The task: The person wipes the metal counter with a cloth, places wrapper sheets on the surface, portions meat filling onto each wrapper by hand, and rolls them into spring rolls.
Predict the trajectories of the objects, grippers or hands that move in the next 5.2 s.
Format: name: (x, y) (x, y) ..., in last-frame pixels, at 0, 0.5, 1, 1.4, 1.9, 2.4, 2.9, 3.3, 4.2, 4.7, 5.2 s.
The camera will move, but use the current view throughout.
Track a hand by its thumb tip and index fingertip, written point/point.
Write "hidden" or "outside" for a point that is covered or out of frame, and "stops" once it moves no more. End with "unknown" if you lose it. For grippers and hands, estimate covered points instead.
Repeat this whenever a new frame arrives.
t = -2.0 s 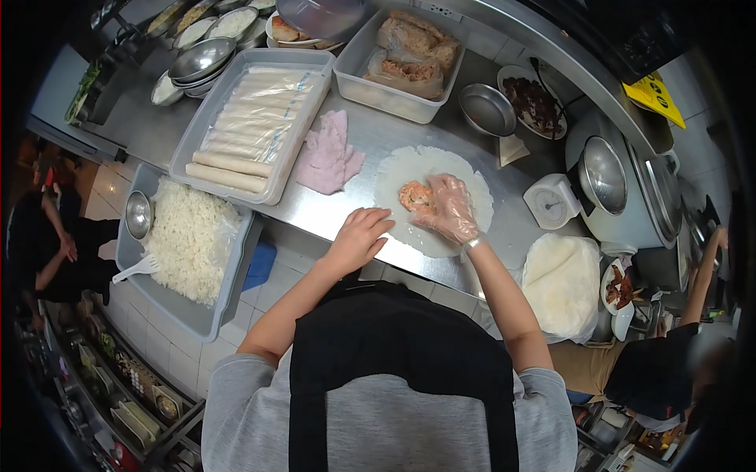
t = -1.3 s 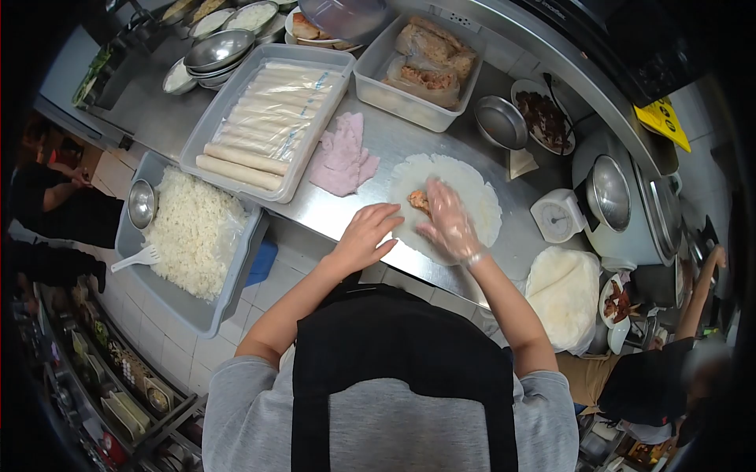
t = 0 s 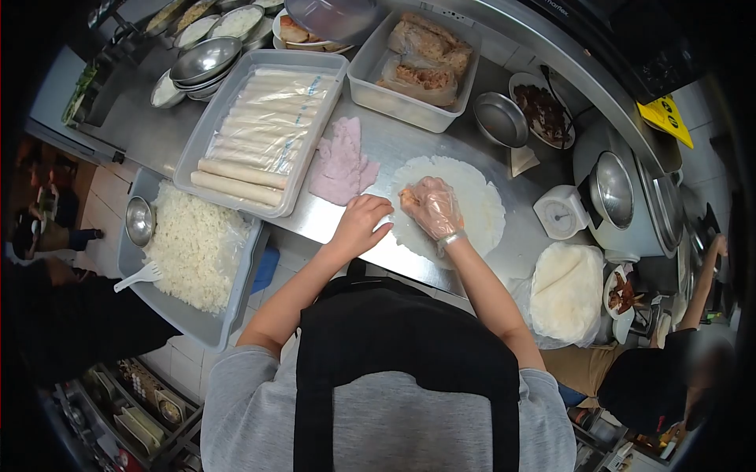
portion of pink meat filling: (416, 198) (422, 204) (419, 203) (420, 205) (425, 206) (429, 208) (430, 208) (428, 206) (425, 205) (437, 211) (432, 208)
left hand: (388, 223)/(392, 207) (401, 219)/(395, 162) stops
right hand: (405, 206)/(414, 195) (423, 217)/(427, 184) (417, 210)/(419, 194) (421, 213)/(429, 186) (424, 213)/(430, 196) (437, 219)/(440, 198) (437, 218)/(439, 201) (430, 214)/(433, 197) (418, 210)/(421, 189) (397, 202)/(403, 186) (438, 223)/(448, 200)

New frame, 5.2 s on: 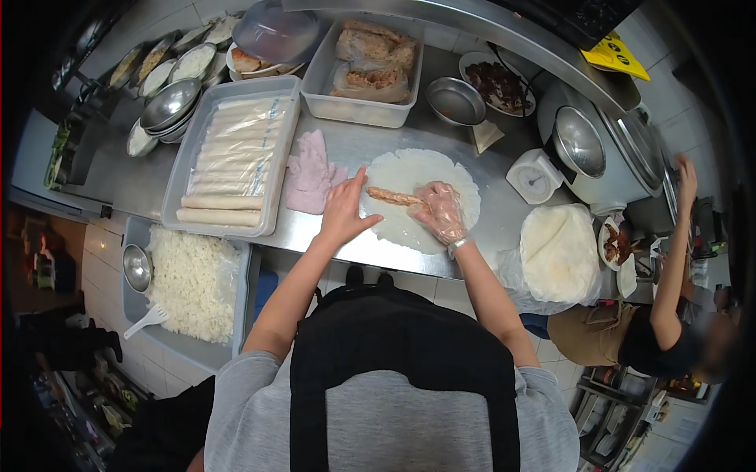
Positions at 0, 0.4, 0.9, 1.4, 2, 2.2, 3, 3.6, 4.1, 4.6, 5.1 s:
portion of pink meat filling: (404, 199) (402, 200) (403, 198) (407, 200) (408, 200) (410, 201) (412, 201) (412, 201) (414, 201) stops
right hand: (412, 212)/(417, 189) (397, 206)/(402, 195) (413, 206)/(415, 190) (421, 213)/(422, 190) (429, 209)/(425, 191) (434, 211)/(433, 190) (440, 212)/(437, 193) (438, 213)/(440, 195) (445, 207)/(441, 193) (450, 218)/(452, 194) (453, 213)/(451, 203)

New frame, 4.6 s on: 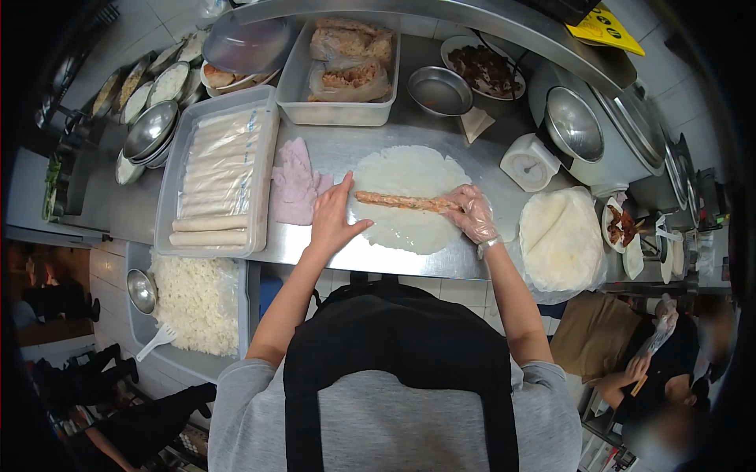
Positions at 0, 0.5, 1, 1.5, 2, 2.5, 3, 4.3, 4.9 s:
left hand: (367, 221)/(347, 169) (368, 221)/(348, 169) (367, 222)/(348, 168) (367, 221)/(348, 168) (366, 221)/(347, 169) (367, 220)/(344, 169) (368, 220)/(343, 170) (367, 220)/(341, 165) (384, 237)/(386, 220)
right hand: (444, 215)/(443, 190) (445, 210)/(443, 199) (452, 217)/(454, 191) (452, 213)/(456, 189) (442, 213)/(440, 192) (398, 207)/(395, 190) (374, 203)/(370, 184) (456, 210)/(453, 196) (451, 216)/(452, 195)

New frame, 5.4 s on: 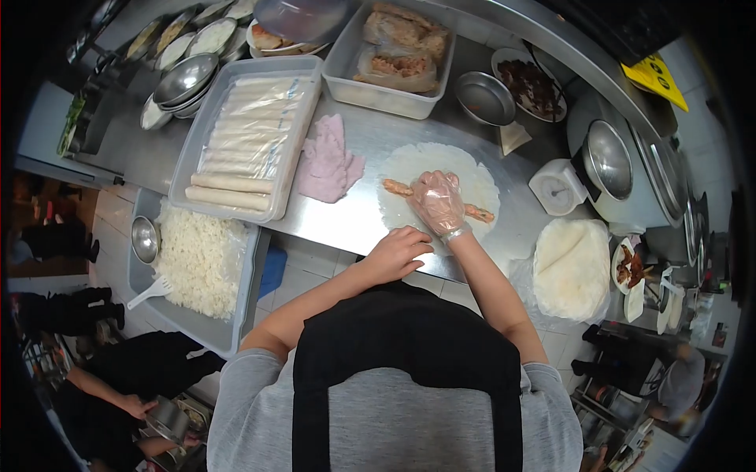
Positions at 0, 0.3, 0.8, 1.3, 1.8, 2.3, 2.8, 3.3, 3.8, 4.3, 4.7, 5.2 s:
round white spring roll wrapper: (439, 197) (439, 198) (447, 183) (440, 178) (444, 181) (440, 180) stops
left hand: (421, 261)/(431, 247) (414, 250)/(422, 238) (443, 183)/(439, 179) (432, 200)/(442, 178) (420, 193)/(425, 170) (468, 203)/(469, 186) (483, 214)/(484, 199) (447, 201)/(444, 184) (406, 189)/(405, 173) (421, 195)/(419, 178) (427, 197)/(427, 182) (439, 201)/(439, 187)
right hand: (413, 198)/(415, 189) (396, 195)/(398, 178) (471, 223)/(481, 192) (489, 176)/(495, 171) (479, 209)/(488, 197) (457, 151)/(468, 158) (457, 151)/(471, 158) (432, 146)/(442, 151) stops

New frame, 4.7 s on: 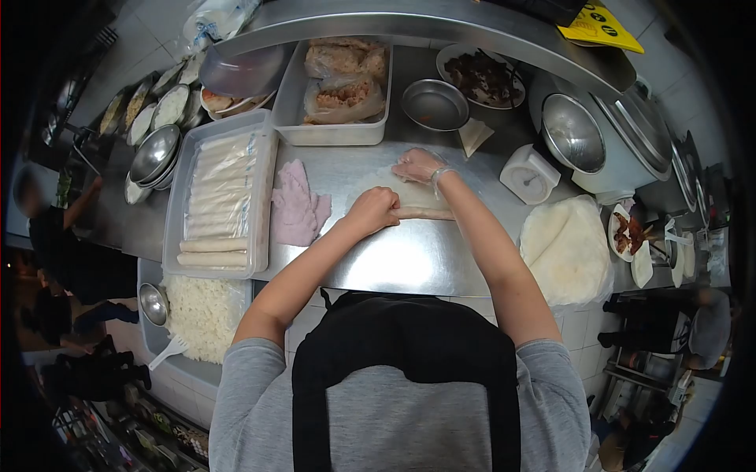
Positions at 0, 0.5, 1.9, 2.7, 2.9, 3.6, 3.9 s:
left hand: (396, 220)/(393, 205) (408, 221)/(406, 207) (460, 223)/(457, 206) (375, 220)/(369, 205) (373, 221)/(369, 206) (395, 222)/(392, 206) (399, 224)/(397, 208)

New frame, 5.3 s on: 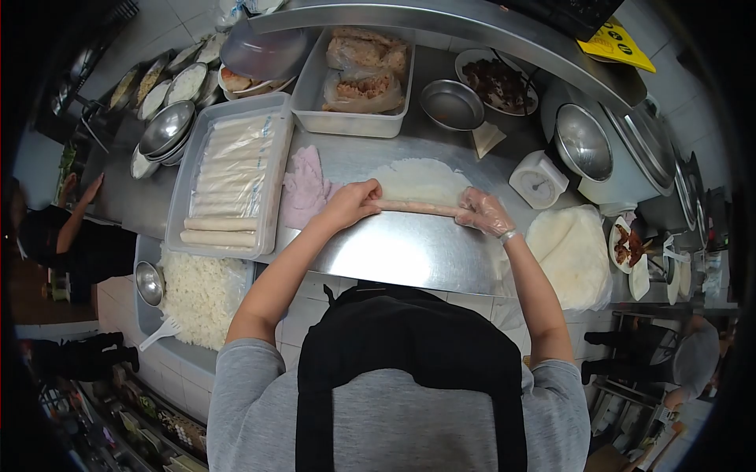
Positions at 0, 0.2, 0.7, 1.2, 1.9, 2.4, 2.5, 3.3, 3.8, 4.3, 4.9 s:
left hand: (379, 207)/(376, 195) (375, 200)/(374, 196) (414, 222)/(423, 192) (420, 203)/(423, 171) (420, 213)/(426, 183) (422, 222)/(419, 185) stops
right hand: (459, 215)/(467, 206) (464, 205)/(472, 205) (473, 202)/(477, 201) (446, 195)/(448, 187) (448, 114)/(453, 109) (450, 116)/(465, 115) (434, 133)/(450, 132) (423, 170)/(438, 158) (381, 174)/(393, 161) (451, 116)/(462, 107) (433, 166)/(450, 157)

